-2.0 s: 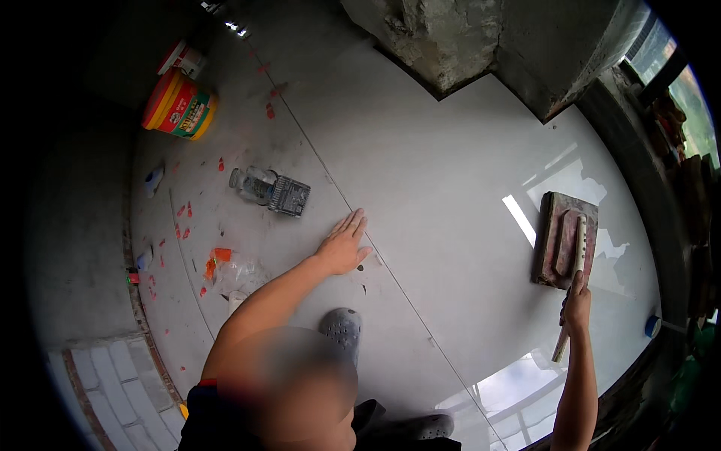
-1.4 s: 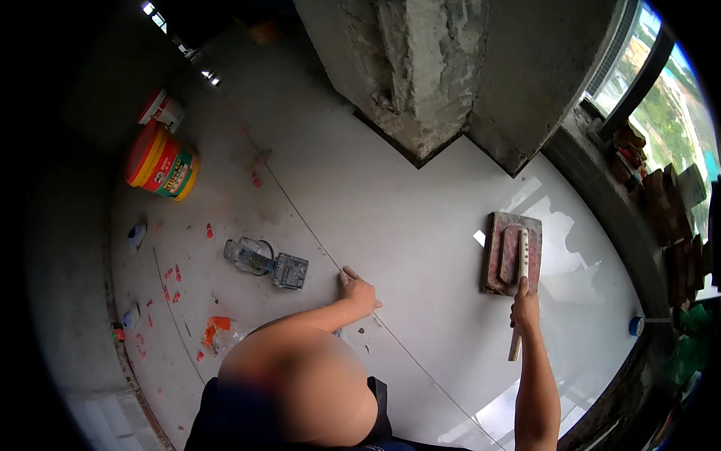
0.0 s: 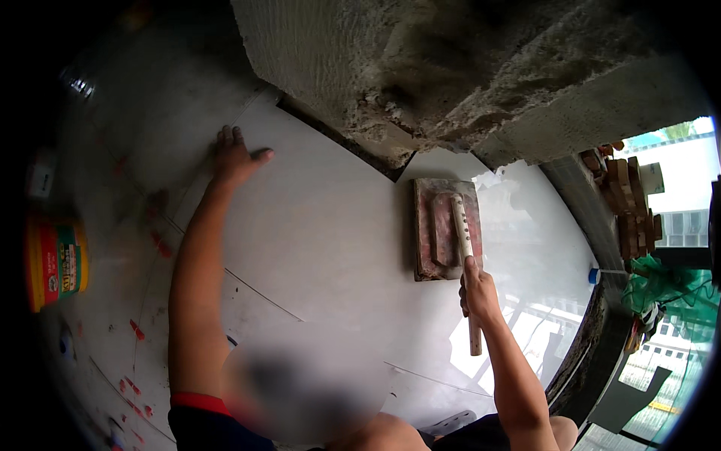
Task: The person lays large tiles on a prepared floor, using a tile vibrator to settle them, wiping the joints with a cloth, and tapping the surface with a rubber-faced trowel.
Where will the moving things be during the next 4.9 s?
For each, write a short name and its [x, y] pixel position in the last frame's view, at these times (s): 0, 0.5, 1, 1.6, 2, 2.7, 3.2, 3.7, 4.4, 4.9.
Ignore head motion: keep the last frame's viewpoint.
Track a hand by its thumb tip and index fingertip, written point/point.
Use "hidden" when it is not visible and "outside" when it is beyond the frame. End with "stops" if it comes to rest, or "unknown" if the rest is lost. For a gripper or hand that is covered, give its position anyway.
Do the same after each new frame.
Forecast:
red rubber-faced trowel with pale handle: [448, 230] [369, 239] [314, 193] [314, 211] [345, 243] [355, 276] [368, 289] [417, 302] [442, 307] [464, 293]
left hand: [269, 154]/[234, 126] [263, 155]/[239, 127] [252, 158]/[237, 131] [252, 176]/[240, 140] [263, 280]/[234, 220] [263, 284]/[230, 220] [281, 294]/[263, 224] [320, 311]/[322, 240] unknown
right hand: [471, 256]/[467, 287] [398, 278]/[407, 299] [347, 218]/[361, 243] [342, 233]/[360, 250] [389, 282]/[403, 305] [397, 314]/[408, 323] [400, 317]/[417, 329] [449, 330]/[455, 346] [480, 332]/[477, 358] [491, 318]/[484, 344]

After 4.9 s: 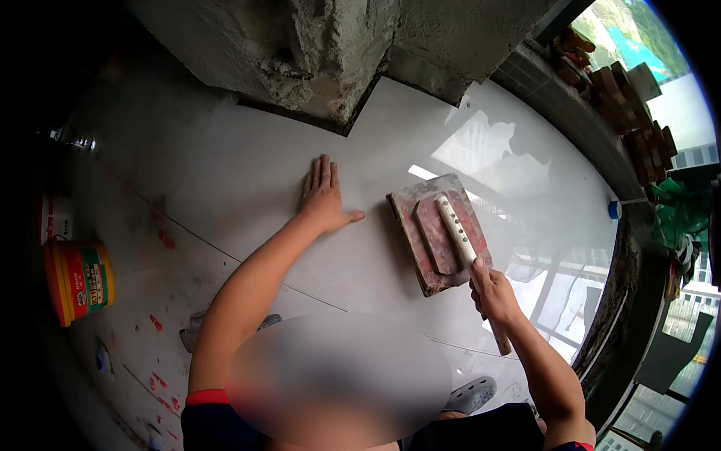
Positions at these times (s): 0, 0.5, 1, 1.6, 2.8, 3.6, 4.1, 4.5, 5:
red rubber-faced trowel with pale handle: [442, 235] [446, 174] [504, 170] [529, 158] [540, 145] [600, 197] [614, 216] [596, 199] [522, 149]
left hand: [359, 217]/[330, 163] [367, 206]/[336, 155] [368, 206]/[341, 153] [356, 206]/[330, 154] [425, 208]/[414, 155] [410, 206]/[401, 148] [415, 210]/[407, 154] [424, 208]/[416, 154] [423, 207]/[415, 154]
right hand: [478, 259]/[478, 292] [478, 195]/[480, 230] [514, 205]/[504, 232] [546, 174]/[541, 197] [560, 161]/[557, 184] [609, 209]/[598, 223] [613, 232]/[600, 246] [596, 220]/[587, 238] [537, 161]/[534, 187]

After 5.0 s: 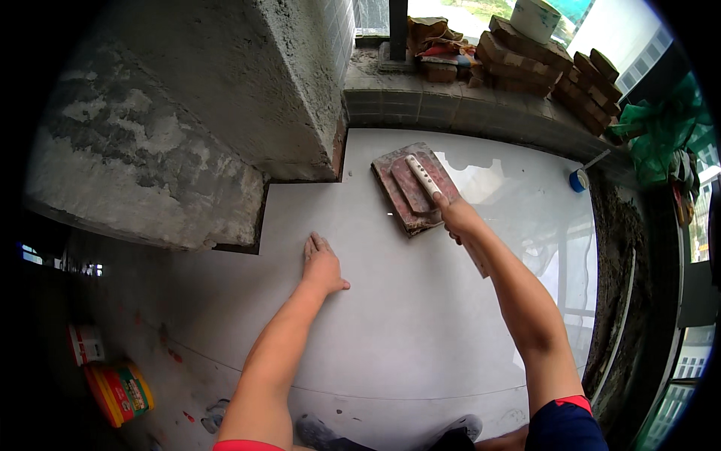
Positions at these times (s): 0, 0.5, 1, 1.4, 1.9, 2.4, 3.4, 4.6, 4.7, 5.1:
red rubber-faced trowel with pale handle: [417, 188] [405, 186] [361, 258] [321, 254] [315, 287] [248, 296] [287, 321] [333, 315] [336, 317] [395, 305]
left hand: [346, 284]/[321, 239] [344, 288]/[318, 242] [288, 321]/[266, 278] [290, 324]/[265, 285] [260, 312]/[234, 287] [197, 290]/[180, 284] [220, 347]/[195, 326] [185, 368]/[171, 371] [184, 368]/[170, 370] [182, 368]/[166, 367]
right hand: [437, 192]/[447, 219] [432, 205]/[444, 234] [383, 271]/[400, 296] [342, 258]/[362, 286] [335, 303]/[361, 317] [267, 314]/[293, 329] [308, 327]/[335, 345] [343, 335]/[373, 345] [346, 336]/[375, 346] [415, 334]/[426, 325]

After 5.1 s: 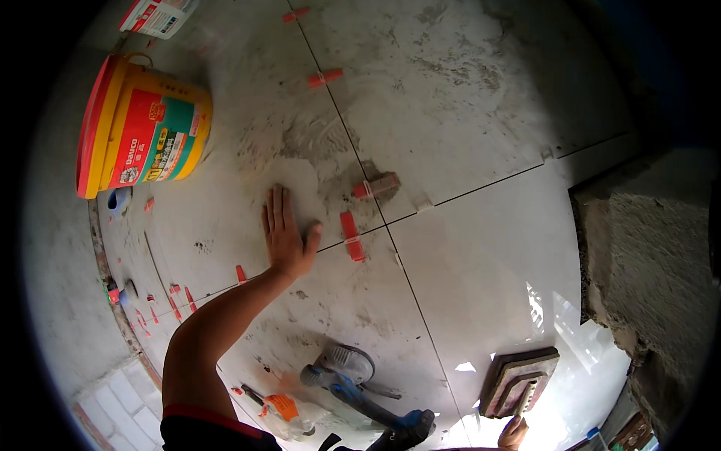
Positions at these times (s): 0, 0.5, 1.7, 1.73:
left hand: [317, 226]/[285, 191] [318, 225]/[286, 192] [380, 195]/[313, 167] [380, 196]/[313, 168]
right hand: [511, 415]/[517, 416] [517, 416]/[524, 416] [518, 400]/[509, 411] [518, 400]/[509, 411]

